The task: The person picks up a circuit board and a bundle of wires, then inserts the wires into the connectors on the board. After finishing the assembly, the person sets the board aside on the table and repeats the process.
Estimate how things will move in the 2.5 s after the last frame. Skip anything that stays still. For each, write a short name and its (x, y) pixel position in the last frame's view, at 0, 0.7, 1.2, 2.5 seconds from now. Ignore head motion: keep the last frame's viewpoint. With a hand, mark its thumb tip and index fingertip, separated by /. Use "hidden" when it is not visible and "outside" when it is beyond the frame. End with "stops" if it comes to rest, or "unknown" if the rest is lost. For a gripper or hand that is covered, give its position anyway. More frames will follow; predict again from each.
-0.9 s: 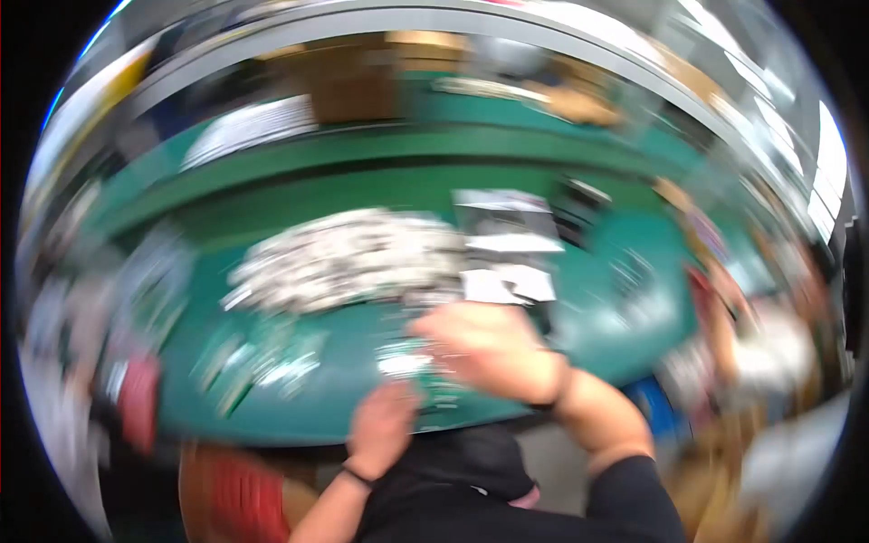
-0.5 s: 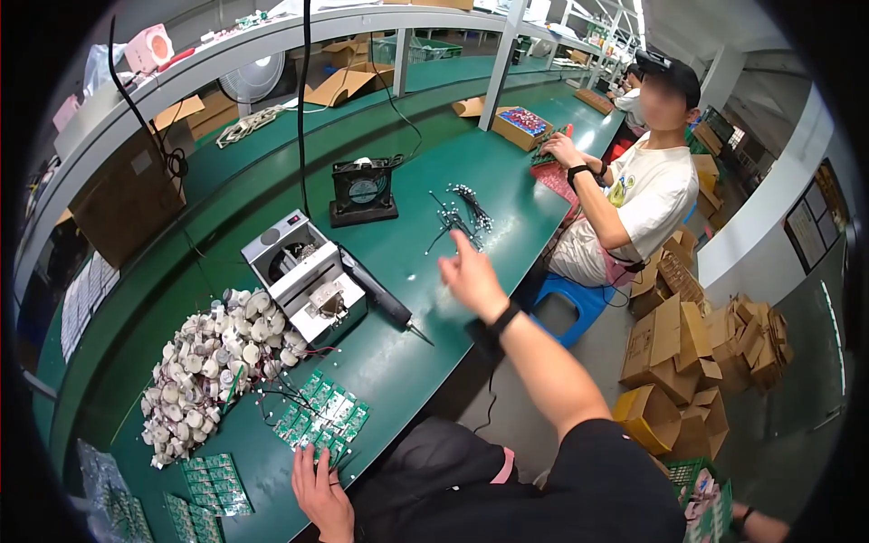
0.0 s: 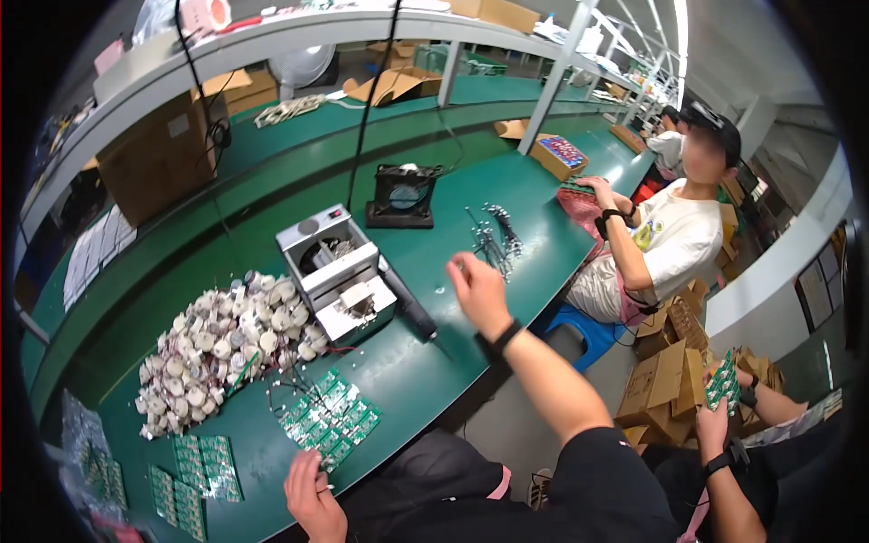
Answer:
small bunch of black wires with white connectors: hidden (352, 458) (338, 487) (363, 461)
black wire with white connector: hidden hidden (351, 429) (319, 433)
left hand: (324, 474)/(321, 458) (351, 467)/(382, 463) (330, 472)/(325, 464) (352, 466)/(343, 447)
right hand: (448, 278)/(450, 271) (345, 448)/(342, 452) (333, 411)/(326, 412) (316, 414)/(314, 410)

